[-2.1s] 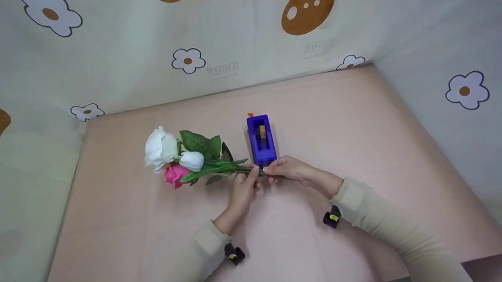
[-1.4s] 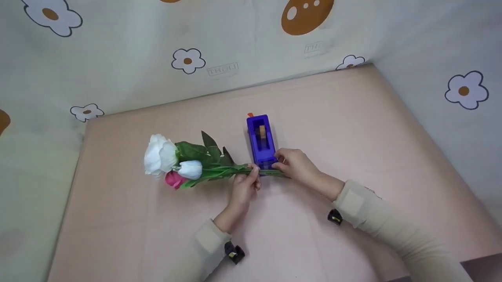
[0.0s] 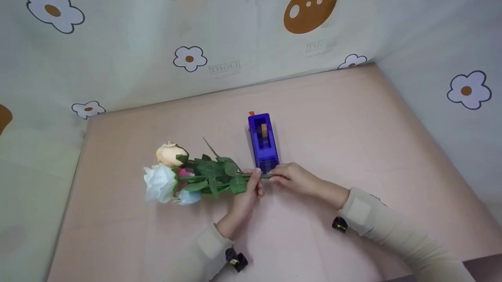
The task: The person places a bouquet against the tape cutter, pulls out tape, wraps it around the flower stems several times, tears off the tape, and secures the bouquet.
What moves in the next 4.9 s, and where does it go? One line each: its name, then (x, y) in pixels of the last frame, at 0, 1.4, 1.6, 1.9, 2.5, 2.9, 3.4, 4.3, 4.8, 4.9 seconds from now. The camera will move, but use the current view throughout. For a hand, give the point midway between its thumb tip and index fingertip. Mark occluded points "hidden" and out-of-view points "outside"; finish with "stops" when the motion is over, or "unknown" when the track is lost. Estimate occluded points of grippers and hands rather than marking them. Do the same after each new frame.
bouquet of artificial flowers: (207, 177) (203, 179) (219, 187) (235, 187) (242, 198) (236, 196) (239, 193) (241, 195) stops
left hand: (257, 175) (261, 163) (241, 122) (252, 131) (255, 132) (256, 134) (259, 136) stops

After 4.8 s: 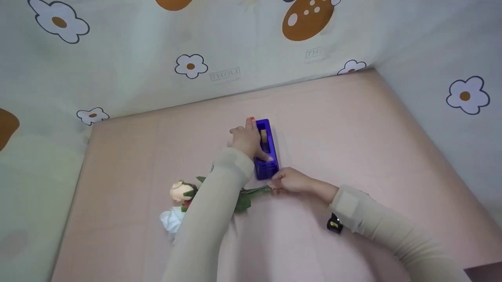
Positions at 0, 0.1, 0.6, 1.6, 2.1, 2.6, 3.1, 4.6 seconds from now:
bouquet of artificial flowers: (242, 201) (242, 201) (243, 203) (218, 187) (202, 146) (191, 148) (189, 144) (186, 151)
right hand: (269, 190) (270, 190) (267, 191) (274, 183) (273, 166) (264, 176) (257, 167) (251, 169)

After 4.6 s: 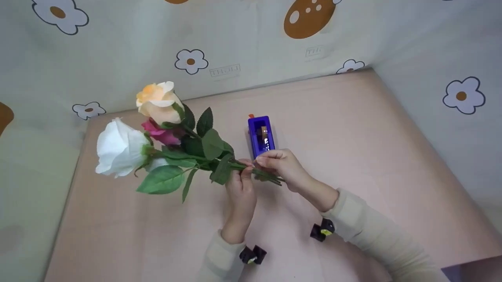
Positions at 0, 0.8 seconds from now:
bouquet of artificial flowers: (187, 146) (220, 123)
left hand: (249, 166) (258, 183)
right hand: (252, 164) (256, 193)

